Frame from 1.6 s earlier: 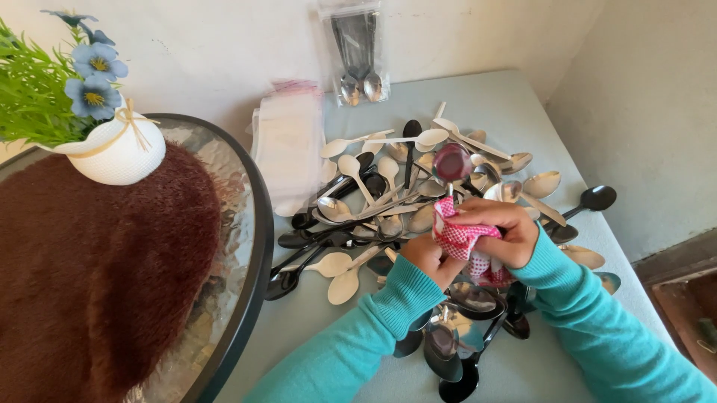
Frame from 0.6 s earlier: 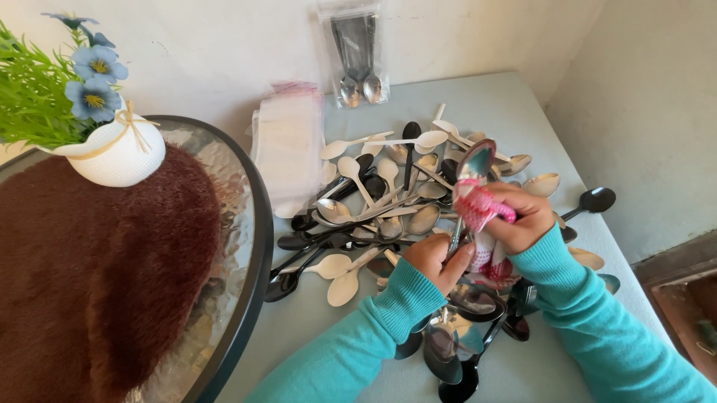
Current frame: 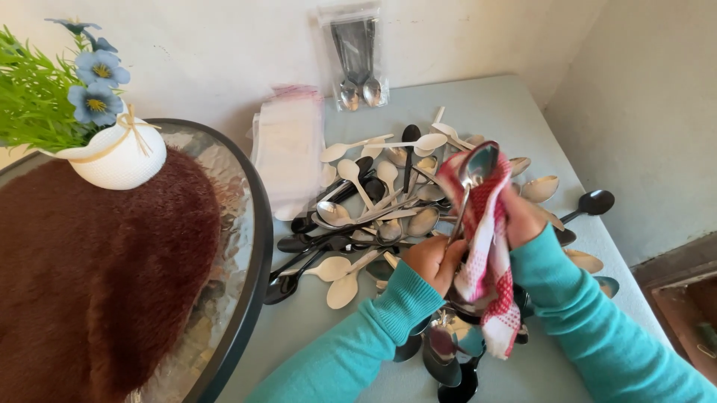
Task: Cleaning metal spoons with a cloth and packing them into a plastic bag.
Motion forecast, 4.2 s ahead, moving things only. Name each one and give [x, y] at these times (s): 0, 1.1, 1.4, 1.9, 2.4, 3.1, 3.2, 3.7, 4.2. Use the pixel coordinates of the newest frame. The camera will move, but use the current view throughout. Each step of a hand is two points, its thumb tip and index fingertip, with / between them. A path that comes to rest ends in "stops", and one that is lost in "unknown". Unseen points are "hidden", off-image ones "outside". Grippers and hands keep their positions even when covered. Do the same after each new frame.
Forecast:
red and white checkered cloth: [487, 241] [477, 270] [480, 275] [479, 261] [474, 278] [476, 244] [479, 240] [475, 268] [477, 279]
metal spoon: [465, 201] [468, 184] [448, 193] [498, 152] [424, 199] [399, 219] [423, 221] [454, 228] [458, 232]
metal spoon: hidden hidden hidden [445, 206] [394, 195] [392, 188] [424, 190] [455, 197] [461, 201]
left hand: [466, 240]/[455, 265] [451, 242]/[449, 261] [450, 245]/[451, 261] [440, 226]/[439, 254] [420, 216]/[427, 239] [412, 219]/[424, 239] [432, 225]/[441, 246] [458, 243]/[452, 263] [460, 245]/[458, 258]
right hand: [495, 186]/[472, 197] [458, 230]/[460, 225] [449, 242]/[449, 229] [480, 207]/[481, 204] [444, 243]/[447, 234] [482, 191]/[481, 189] [497, 186]/[488, 181] [473, 211]/[460, 212] [460, 228]/[458, 218]

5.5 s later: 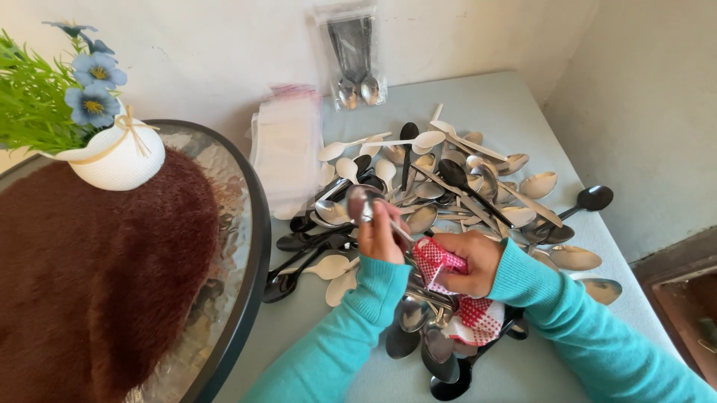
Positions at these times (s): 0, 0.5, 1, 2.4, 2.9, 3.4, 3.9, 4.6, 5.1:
red and white checkered cloth: [457, 285] [499, 205] [472, 222] [473, 227] [484, 231] [475, 220] stops
metal spoon: [398, 232] [392, 235] [447, 262] [444, 258] [415, 241] [391, 229] [427, 201] [446, 188] [450, 187]
metal spoon: [395, 234] [389, 237] [444, 264] [442, 260] [413, 242] [389, 232] [424, 203] [444, 191] [447, 189]
left hand: [374, 204]/[400, 215] [378, 203]/[396, 214] [459, 251]/[466, 239] [449, 233]/[462, 234] [407, 209]/[427, 214] [372, 201]/[390, 204] [437, 217]/[439, 207] [308, 195]/[287, 172] [309, 189]/[306, 178]
right hand: [432, 281]/[431, 268] [505, 176]/[515, 174] [466, 218]/[469, 207] [465, 215]/[463, 202] [467, 182]/[492, 159] [418, 265]/[412, 253] [446, 221]/[433, 226] [452, 207]/[442, 213] [454, 208]/[444, 211]

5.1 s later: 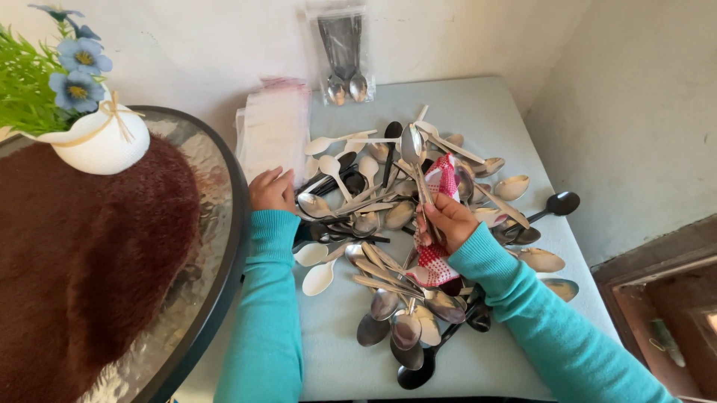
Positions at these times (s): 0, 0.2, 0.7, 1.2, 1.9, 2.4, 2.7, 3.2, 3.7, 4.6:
metal spoon: [423, 185] [425, 183] [450, 175] [442, 180] [445, 187] [425, 203] [425, 204] [419, 203] [440, 187] [452, 185]
metal spoon: [421, 187] [423, 186] [453, 175] [445, 180] [449, 187] [429, 201] [428, 202] [422, 201] [448, 191] [460, 183]
clear plastic zip bag: [274, 140] [279, 147] [378, 170] [370, 202] [369, 197] [356, 195] [355, 196] [329, 183] [352, 211] [406, 279]
left hand: [292, 181]/[289, 170] [308, 176]/[312, 172] [307, 177]/[304, 178] [315, 176]/[317, 176] [391, 268]/[376, 167] [391, 252]/[374, 171] [388, 249]/[379, 171] [353, 223]/[338, 154] [420, 279]/[403, 200] [401, 236]/[408, 229]
right hand: [426, 205]/[417, 207] [425, 206]/[417, 206] [450, 188]/[440, 191] [428, 202]/[420, 195] [422, 212]/[423, 214] [404, 234]/[408, 234] [404, 235]/[410, 234] [406, 227]/[399, 229] [427, 221]/[419, 225] [439, 201]/[441, 195]

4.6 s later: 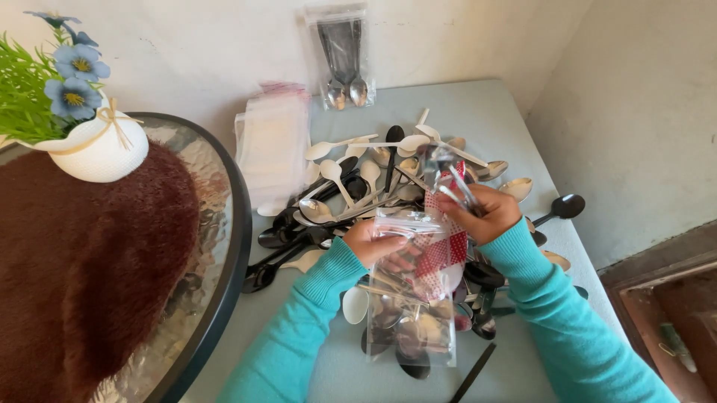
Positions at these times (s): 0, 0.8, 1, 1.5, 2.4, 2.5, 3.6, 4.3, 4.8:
metal spoon: [456, 190] [427, 217] [426, 217] [423, 221] [415, 227] [417, 226] [424, 231] [428, 227] [443, 183]
metal spoon: [464, 188] [434, 209] [433, 208] [430, 203] [418, 213] [418, 211] [427, 228] [430, 224] [448, 180]
clear plastic zip bag: [411, 287] [415, 291] [414, 291] [413, 291] [412, 299] [414, 298] [405, 311] [411, 311] [401, 304]
left hand: [405, 242]/[412, 235] [406, 243]/[411, 236] [406, 243]/[411, 237] [406, 241]/[410, 232] [405, 246]/[410, 234] [408, 248]/[412, 230] [416, 265]/[431, 226] [417, 261]/[439, 242] [373, 246]/[408, 192]
right hand: [443, 206]/[445, 200] [427, 219]/[424, 211] [426, 220]/[425, 211] [425, 224]/[427, 217] [424, 234]/[422, 227] [425, 235]/[424, 225] [432, 248]/[427, 250] [434, 241]/[425, 248] [457, 197]/[438, 196]

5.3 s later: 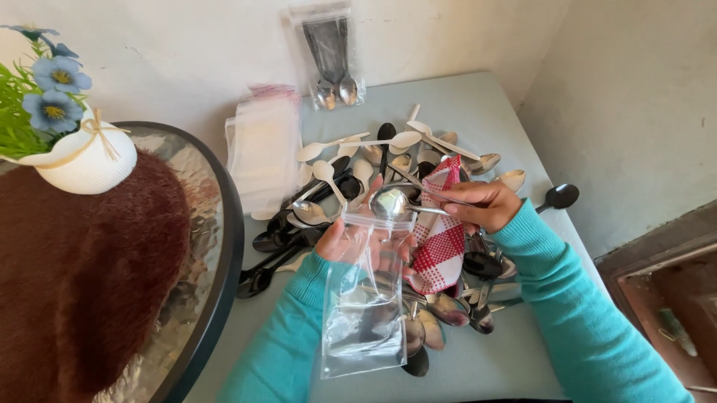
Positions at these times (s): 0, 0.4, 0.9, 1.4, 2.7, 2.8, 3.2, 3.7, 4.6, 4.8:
metal spoon: [426, 209] [432, 217] [427, 219] [436, 229] [427, 239] [427, 239] [423, 234] [422, 234] [426, 244] [425, 243]
metal spoon: [435, 198] [431, 197] [431, 205] [437, 211] [425, 218] [421, 211] [423, 191] [447, 166] [463, 191] [466, 191]
clear plastic zip bag: [367, 294] [358, 291] [357, 294] [354, 299] [355, 312] stops
left hand: [331, 222]/[390, 183] [346, 220]/[389, 200] [345, 221]/[404, 221] [353, 229]/[403, 243] [349, 228]/[434, 234] [346, 228]/[431, 235] [347, 244]/[428, 246] [343, 241]/[423, 249] [345, 239]/[391, 238] [345, 242]/[393, 239]
right hand: [449, 212]/[440, 193] [458, 206]/[449, 188] [457, 211]/[453, 196] [461, 210]/[456, 191] [448, 209]/[449, 201] [447, 205]/[448, 192] [452, 187]/[451, 179] [484, 171]/[476, 162] [505, 164]/[496, 165] [510, 160]/[500, 162]

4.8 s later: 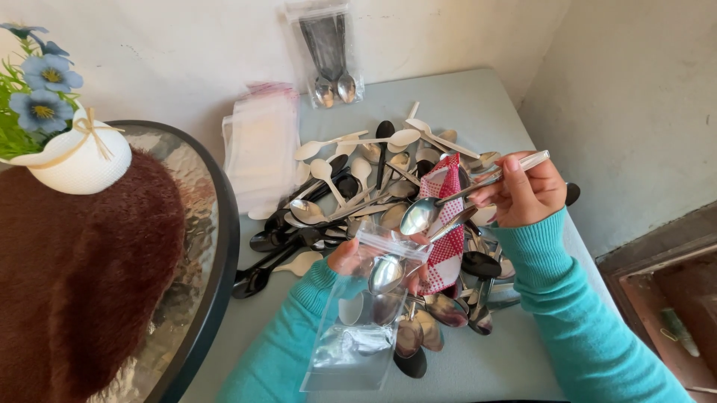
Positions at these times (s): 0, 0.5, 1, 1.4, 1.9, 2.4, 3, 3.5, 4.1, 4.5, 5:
metal spoon: [427, 243] [428, 241] [419, 248] [417, 258] [418, 250] [425, 266] [418, 289] [401, 270] [412, 309] [413, 300] [413, 299]
metal spoon: [468, 190] [465, 192] [415, 228] [409, 245] [407, 234] [417, 250] [407, 279] [407, 233] [407, 261] [407, 261] [395, 270]
clear plastic zip bag: [361, 310] [363, 311] [359, 314] [358, 315] [362, 307] [370, 310] [367, 309] [357, 300] [373, 324] [376, 323] [375, 319]
left hand: [345, 241]/[394, 239] [326, 282]/[378, 276] [339, 272]/[396, 262] [352, 254]/[417, 241] [351, 249]/[428, 239] [370, 236]/[438, 245] [369, 207]/[442, 245] [370, 220]/[423, 227] [427, 283]/[415, 287] [418, 271]/[416, 273] [419, 273]/[417, 273]
right hand: [513, 160]/[503, 161] [507, 164]/[499, 167] [456, 203]/[436, 209] [435, 219]/[439, 172] [454, 194]/[456, 161] [444, 206]/[441, 202] [423, 233]/[421, 240] [447, 195]/[440, 201] [421, 216]/[416, 223] [436, 219]/[435, 213] [426, 231]/[428, 223]

